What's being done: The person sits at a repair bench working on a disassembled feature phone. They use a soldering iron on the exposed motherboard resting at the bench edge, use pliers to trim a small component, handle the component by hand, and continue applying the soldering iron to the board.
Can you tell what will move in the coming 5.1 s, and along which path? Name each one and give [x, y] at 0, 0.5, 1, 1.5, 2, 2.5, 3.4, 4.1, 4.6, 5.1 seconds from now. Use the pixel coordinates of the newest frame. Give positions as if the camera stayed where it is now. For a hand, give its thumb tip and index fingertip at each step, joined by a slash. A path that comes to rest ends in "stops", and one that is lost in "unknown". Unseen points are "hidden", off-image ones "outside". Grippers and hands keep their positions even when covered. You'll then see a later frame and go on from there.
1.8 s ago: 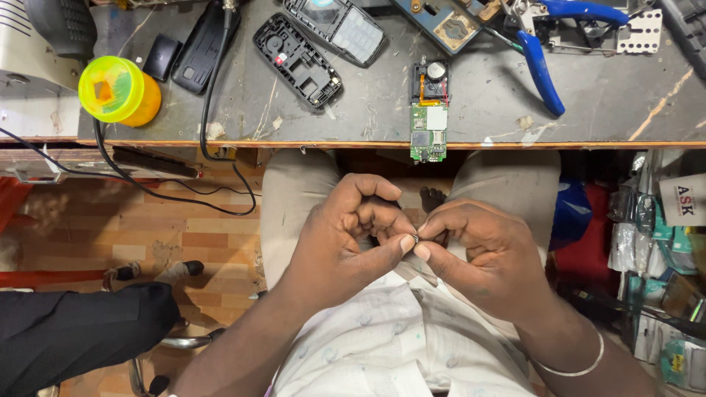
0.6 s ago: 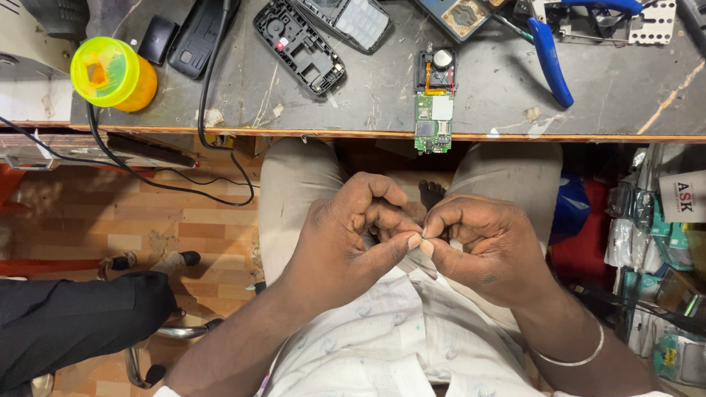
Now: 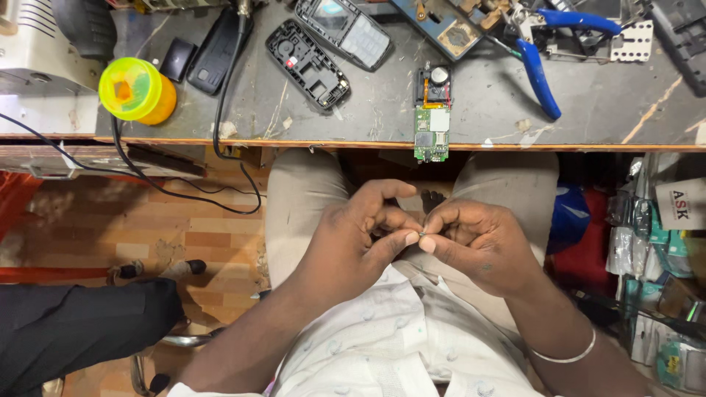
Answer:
blue and brass circuit board holder: [447, 18] [447, 18] [447, 18] outside outside [420, 48] [419, 56] stops
left hand: [412, 236]/[408, 197] outside outside [403, 17]/outside [429, 40]/[437, 25] [414, 85]/[428, 61] [264, 183]/[251, 170] [379, 114]/[372, 104] outside outside
right hand: [429, 242]/[429, 235] [431, 215]/[433, 210] [419, 230]/[423, 226] [418, 234]/[423, 231] [418, 236]/[421, 233] [418, 234]/[421, 231] [417, 220]/[413, 214] [407, 222]/[402, 217] [408, 221]/[403, 215] [445, 215]/[443, 206]

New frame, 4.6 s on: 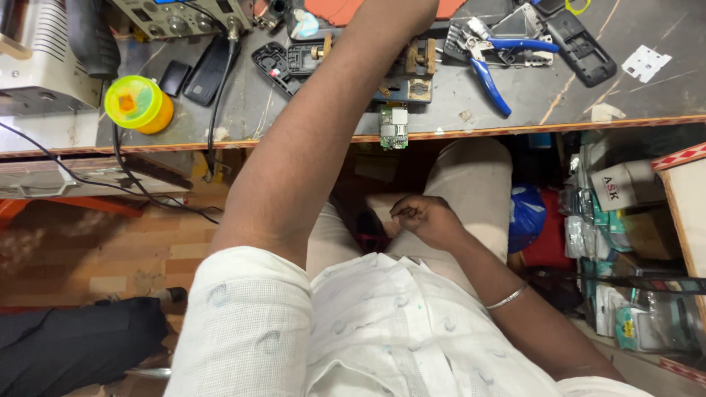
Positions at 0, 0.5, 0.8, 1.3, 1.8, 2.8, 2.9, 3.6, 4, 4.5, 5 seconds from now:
tiny metal connector: hidden hidden [430, 169] [404, 162] [406, 165] [400, 169] [398, 170] [375, 173] [401, 169] [396, 170] [390, 166]
bent-tip metal tweezers: hidden hidden [276, 131] [347, 225] [380, 244] [389, 240] [389, 240] [366, 233] [367, 203] [382, 209] [393, 217]
left hand: [439, 13]/[421, 19] outside/[402, 19] [260, 139]/[305, 111] [361, 218]/[371, 225] [391, 220]/[404, 234] [397, 217]/[407, 229] [397, 216]/[407, 229] [376, 221]/[381, 234] [377, 207]/[385, 217] [387, 209]/[398, 218] [394, 210]/[401, 214]
right hand: [384, 213]/[379, 208] [415, 203]/[412, 195] [440, 175]/[441, 165] [413, 170]/[414, 160] [413, 175]/[413, 162] [403, 176]/[406, 171] [402, 177]/[405, 170] [402, 216]/[396, 208] [388, 232]/[386, 219] [386, 238]/[385, 226] [385, 238]/[380, 227]

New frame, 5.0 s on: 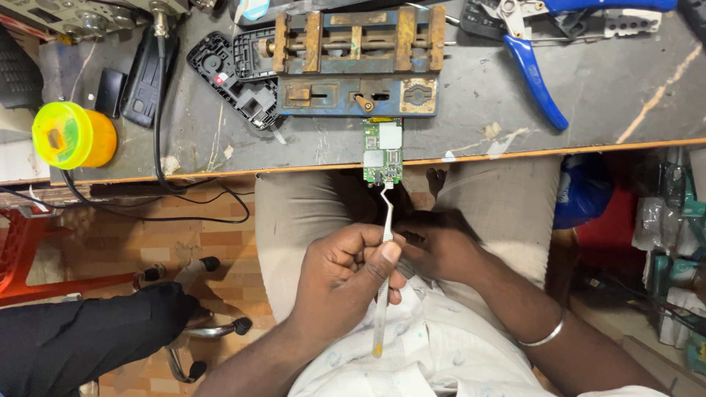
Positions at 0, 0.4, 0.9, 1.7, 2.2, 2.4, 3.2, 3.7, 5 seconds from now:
tiny metal connector: [389, 185] [383, 181] [379, 182] [378, 183] [271, 176] [133, 206] outside outside [369, 181]
bent-tip metal tweezers: [384, 272] [378, 267] [377, 266] [377, 267] [302, 263] [204, 278] [80, 330] outside [367, 269]
dark gray hot air gun handpiece: [15, 68] [15, 68] [15, 68] [15, 68] [15, 68] [15, 68] outside [118, 225] [386, 177]
left hand: [393, 250]/[405, 248] [385, 244]/[396, 243] [382, 244]/[392, 243] [382, 246]/[393, 245] [291, 248]/[315, 239] [183, 263]/[208, 250] [47, 323]/[72, 307] outside [366, 242]/[376, 250]
right hand: [399, 245]/[394, 227] [398, 249]/[394, 232] [396, 251]/[392, 234] [398, 250]/[393, 236] [403, 245]/[405, 230] [267, 249]/[281, 214] outside [133, 298]/[120, 279] [377, 202]/[378, 158]

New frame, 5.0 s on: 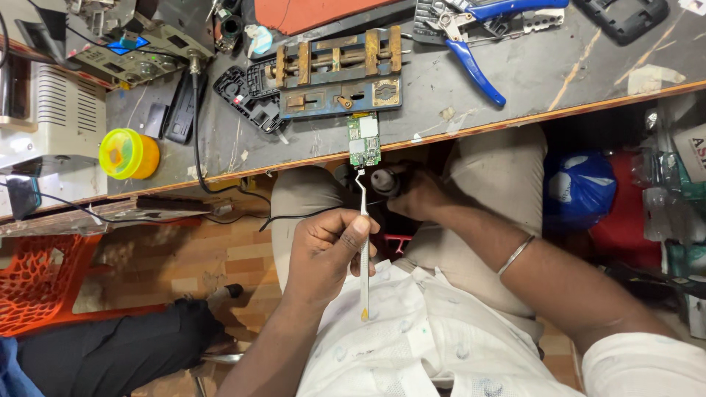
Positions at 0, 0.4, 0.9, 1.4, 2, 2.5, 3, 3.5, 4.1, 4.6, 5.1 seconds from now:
right hand: [377, 201]/[375, 162] [386, 208]/[391, 185] [388, 208]/[393, 185] [385, 208]/[394, 192] [389, 206]/[391, 186] [388, 204]/[389, 180] [386, 206]/[396, 181] [387, 203]/[395, 184] stops

